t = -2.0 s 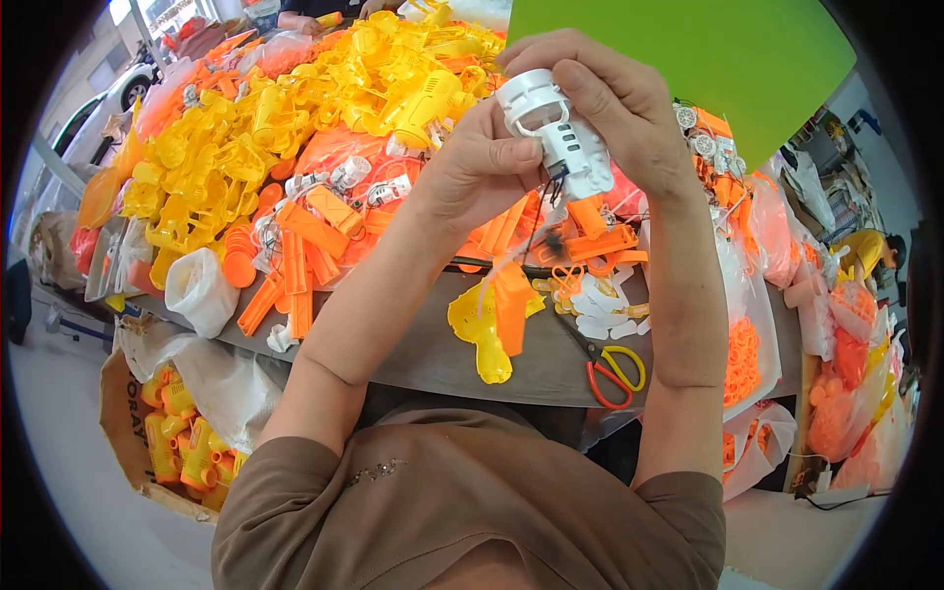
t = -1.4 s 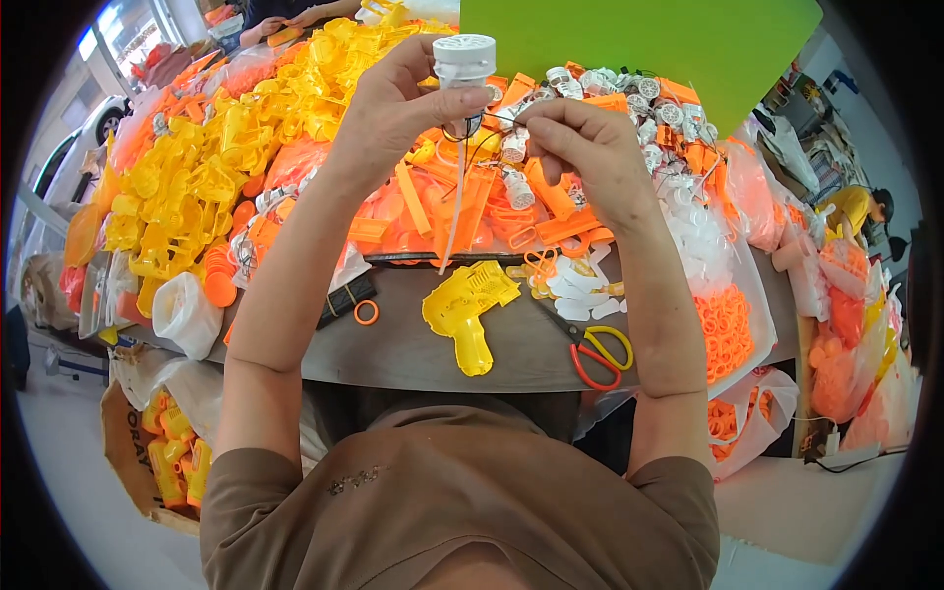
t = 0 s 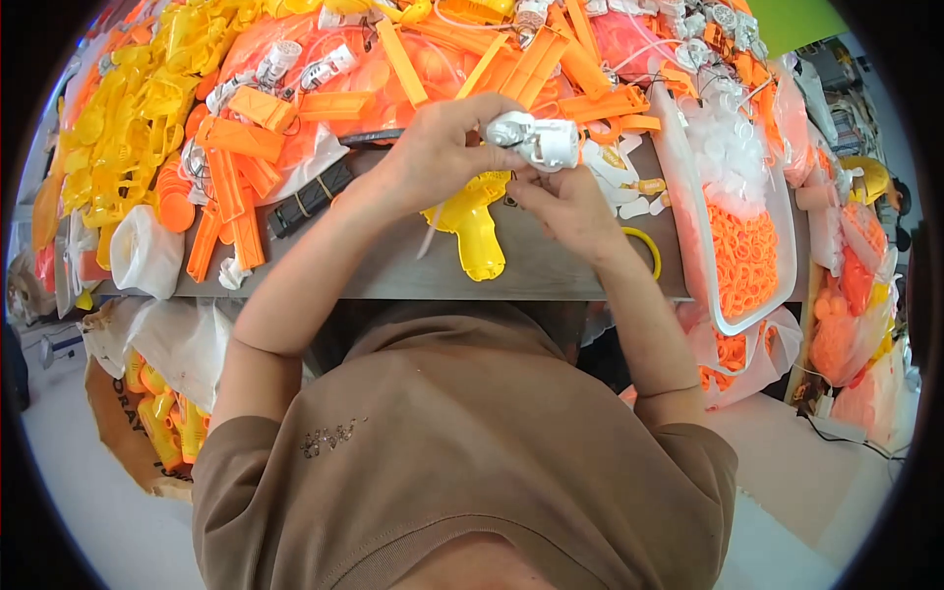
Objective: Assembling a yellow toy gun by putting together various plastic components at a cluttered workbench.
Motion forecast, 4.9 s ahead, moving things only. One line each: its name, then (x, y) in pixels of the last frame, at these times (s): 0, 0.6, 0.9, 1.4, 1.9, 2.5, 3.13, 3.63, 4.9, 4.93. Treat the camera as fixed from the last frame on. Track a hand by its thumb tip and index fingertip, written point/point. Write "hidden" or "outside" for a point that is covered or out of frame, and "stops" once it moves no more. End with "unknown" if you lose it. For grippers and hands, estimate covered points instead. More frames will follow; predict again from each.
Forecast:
white motor mechanism with tube: (534, 142) (499, 137) (502, 138) (505, 144) (513, 151) (515, 161) (518, 151) (525, 159) stops
yellow toy gun shell half: (472, 214) (480, 222) (476, 221) (479, 224) (480, 232) (466, 231) (454, 192) stops
orange battery compartment: (488, 71) (488, 71) (488, 71) (488, 71) (488, 71) (488, 71) (488, 71) (522, 67) (420, 185) (421, 188)
left hand: (516, 164)/(523, 126) (495, 161)/(482, 135) (494, 165)/(484, 135) (499, 168)/(487, 140) (499, 173)/(495, 139) (499, 179)/(495, 143) (487, 203)/(476, 168) (531, 72)/(517, 43) (430, 202)/(435, 153) (434, 203)/(438, 155)
right hand: (509, 183)/(515, 193) (504, 184)/(515, 189) (496, 189)/(509, 193) (501, 188)/(511, 190) (505, 182)/(509, 176) (504, 221)/(502, 189) (534, 157)/(538, 127) (552, 158)/(545, 132) (555, 162)/(545, 141) (551, 162)/(543, 142)

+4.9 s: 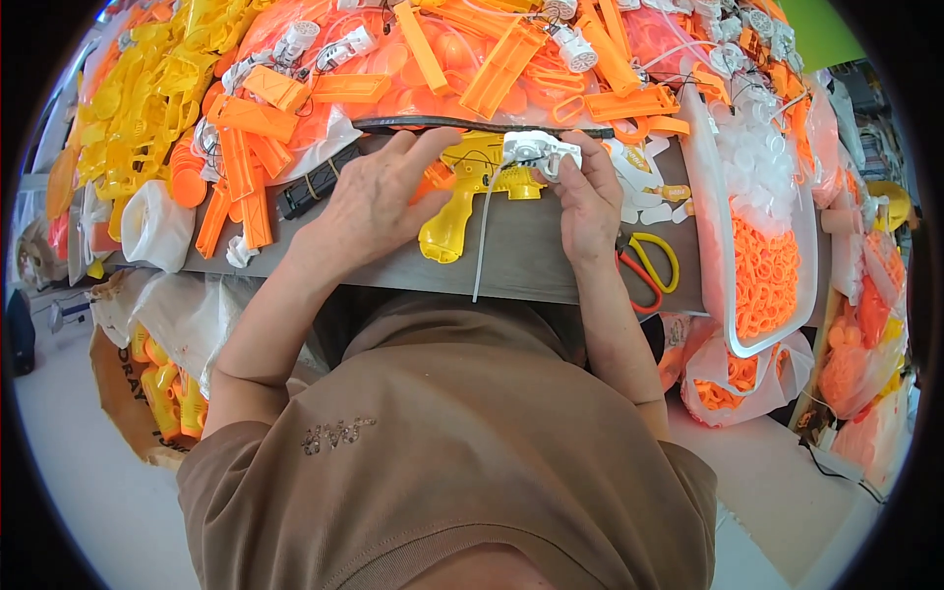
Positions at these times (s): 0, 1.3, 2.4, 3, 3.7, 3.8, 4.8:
white motor mechanism with tube: (541, 153) (528, 153) (525, 149) (524, 144) (512, 145) (512, 145) (508, 162)
yellow toy gun shell half: (463, 183) (456, 188) (473, 173) (482, 176) (467, 183) (467, 183) (490, 197)
orange battery compartment: (432, 177) (436, 185) (445, 192) (452, 203) hidden hidden (465, 237)
left hand: (443, 194)/(450, 143) (461, 159)/(445, 137) (451, 161)/(451, 137) (463, 166)/(464, 137) (489, 173)/(482, 168) (492, 176)/(487, 171) (476, 176)/(495, 128)
right hand: (570, 158)/(563, 136) (544, 166)/(551, 139) (543, 161)/(546, 141) (543, 152)/(544, 138) (506, 157)/(509, 135) (507, 153)/(511, 129) (543, 212)/(525, 146)

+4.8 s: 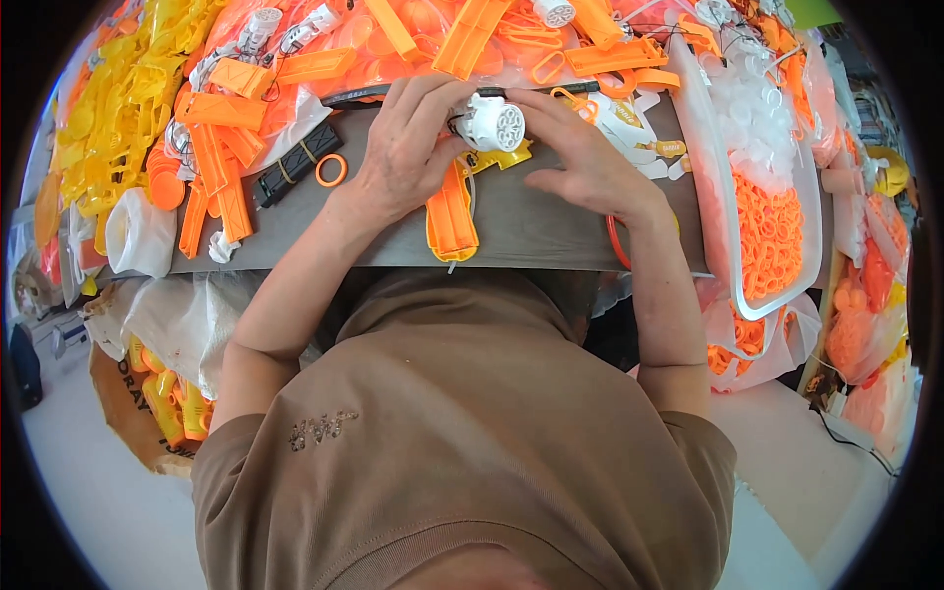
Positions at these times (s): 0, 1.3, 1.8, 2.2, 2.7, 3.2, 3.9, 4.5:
white motor mechanism with tube: (488, 124) (461, 142) (432, 122) (432, 99) (422, 89) (425, 90) (428, 90) (478, 130)
yellow toy gun shell half: (472, 162) (452, 176) (436, 153) (428, 140) (420, 135) (420, 134) (417, 135) (426, 165)
orange battery compartment: (450, 206) (390, 203) (387, 194) (387, 188) (380, 184) (382, 186) (377, 180) (396, 198)
left hand: (457, 142)/(470, 88) (434, 145)/(453, 109) (419, 135)/(433, 89) (414, 132)/(426, 85) (403, 124)/(416, 86) (401, 124)/(416, 86) (401, 124)/(415, 74) (454, 138)/(476, 96)
right hand: (531, 175)/(507, 107) (475, 198)/(483, 123) (448, 170)/(466, 93) (444, 158)/(460, 79) (432, 154)/(454, 68) (438, 149)/(452, 63) (416, 155)/(460, 52) (487, 174)/(495, 92)

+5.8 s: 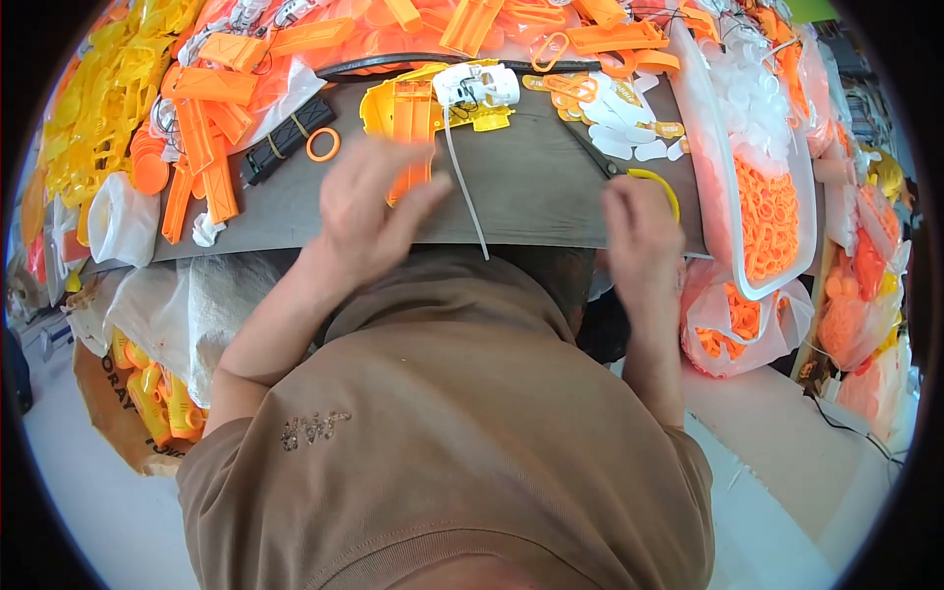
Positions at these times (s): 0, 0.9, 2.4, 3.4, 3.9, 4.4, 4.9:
red and yellow handled scissors: (625, 183) (552, 302) (588, 259) (632, 204) stops
translucent round plastic cap: hidden hidden hidden hidden hidden (629, 158) (523, 152)
left hand: (437, 185)/(437, 143) (462, 265)/(486, 256) (183, 115)/(182, 101) (471, 211)/(496, 192) (514, 185)/(515, 173) (501, 175)/(500, 164) (491, 170)/(486, 160)
right hand: (612, 196)/(614, 188) (538, 336)/(545, 264) (589, 277)/(595, 235) (491, 221)/(503, 213) (727, 134)/(738, 144) (647, 176)/(632, 166) (549, 159)/(526, 144)

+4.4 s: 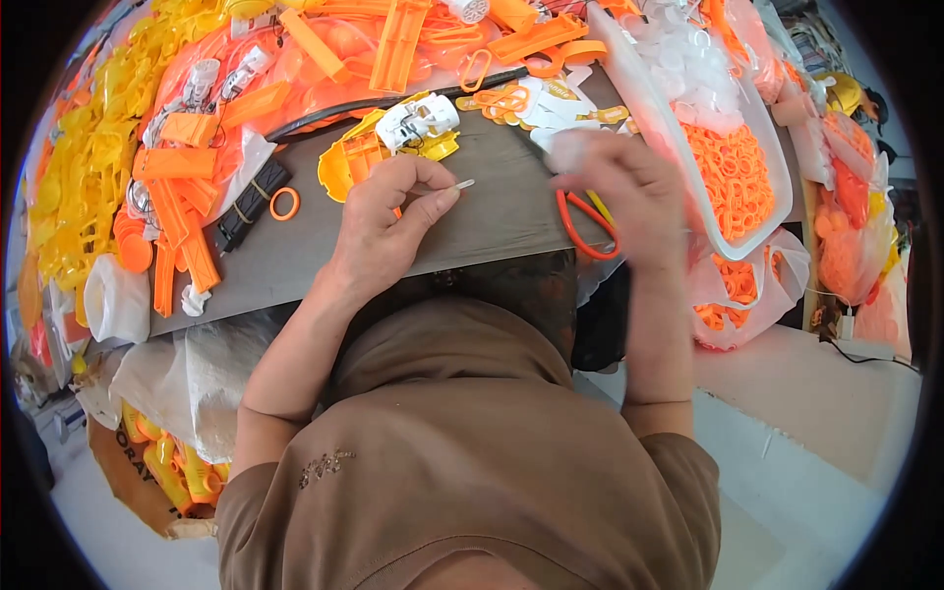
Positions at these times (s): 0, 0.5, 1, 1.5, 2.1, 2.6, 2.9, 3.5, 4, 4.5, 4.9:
yellow toy gun shell half: (369, 155) (369, 155) (369, 155) (369, 155) (369, 155) (369, 155) (369, 155) (385, 178) (383, 184) (388, 191) (387, 179)
orange battery compartment: (367, 162) (367, 162) (367, 162) (367, 162) (367, 162) (367, 162) (367, 162) (370, 221) (370, 228) (378, 234) (390, 217)
translucent round plastic cap: (568, 150) (465, 171) (449, 175) (438, 191) (430, 161) (429, 149) (432, 142) (440, 151) (437, 158) (438, 158) (449, 162)
left hand: (449, 199)/(445, 188) (437, 196)/(430, 187) (432, 196)/(427, 186) (437, 211)/(432, 172) (428, 181)/(425, 145) (426, 179)/(427, 134) (425, 157)/(433, 125) (421, 154)/(437, 131) (429, 156)/(443, 137) (430, 157)/(443, 141) (387, 176)/(389, 137)
right hand: (590, 163)/(573, 157) (490, 171)/(466, 163) (459, 187)/(449, 148) (453, 207)/(448, 187) (507, 185)/(504, 179) (437, 148)/(438, 162) (473, 142)/(466, 140) (470, 161)/(454, 145) (462, 168)/(441, 151) (465, 169)/(442, 148) (528, 151)/(533, 133)

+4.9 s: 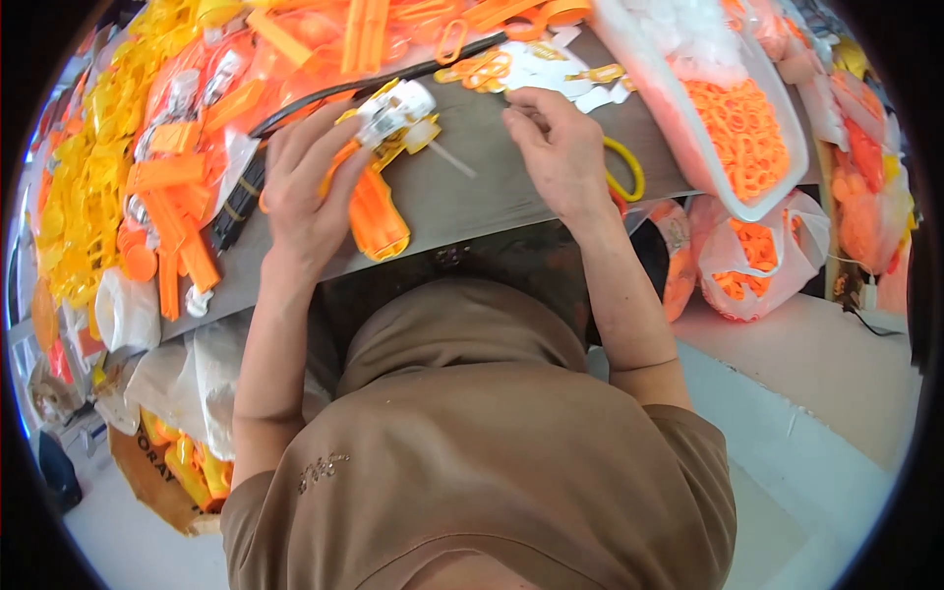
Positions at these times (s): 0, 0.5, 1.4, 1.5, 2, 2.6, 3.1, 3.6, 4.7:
orange ring trigger: hidden hidden (461, 222) (458, 223) (421, 160) (423, 175) (419, 169) (416, 169) (405, 168)
black rubber-banded battery pack: (239, 206) (239, 206) (239, 206) (239, 206) (239, 206) (239, 206) (239, 206) (239, 206) (252, 105)
left hand: (363, 159)/(358, 120) (393, 186)/(363, 127) (464, 250)/(467, 210) (455, 250)/(456, 216) (381, 182)/(367, 132) (380, 191)/(402, 155) (290, 189)/(273, 169) (201, 213)/(189, 189) (280, 108)/(291, 94)
right hand: (509, 116)/(514, 98) (688, 81)/(686, 76) (477, 254)/(461, 220) (474, 256)/(460, 225) (436, 186)/(432, 168) (430, 188)/(436, 173) (435, 194)/(430, 173) (411, 261)/(389, 209) (399, 257)/(377, 207)

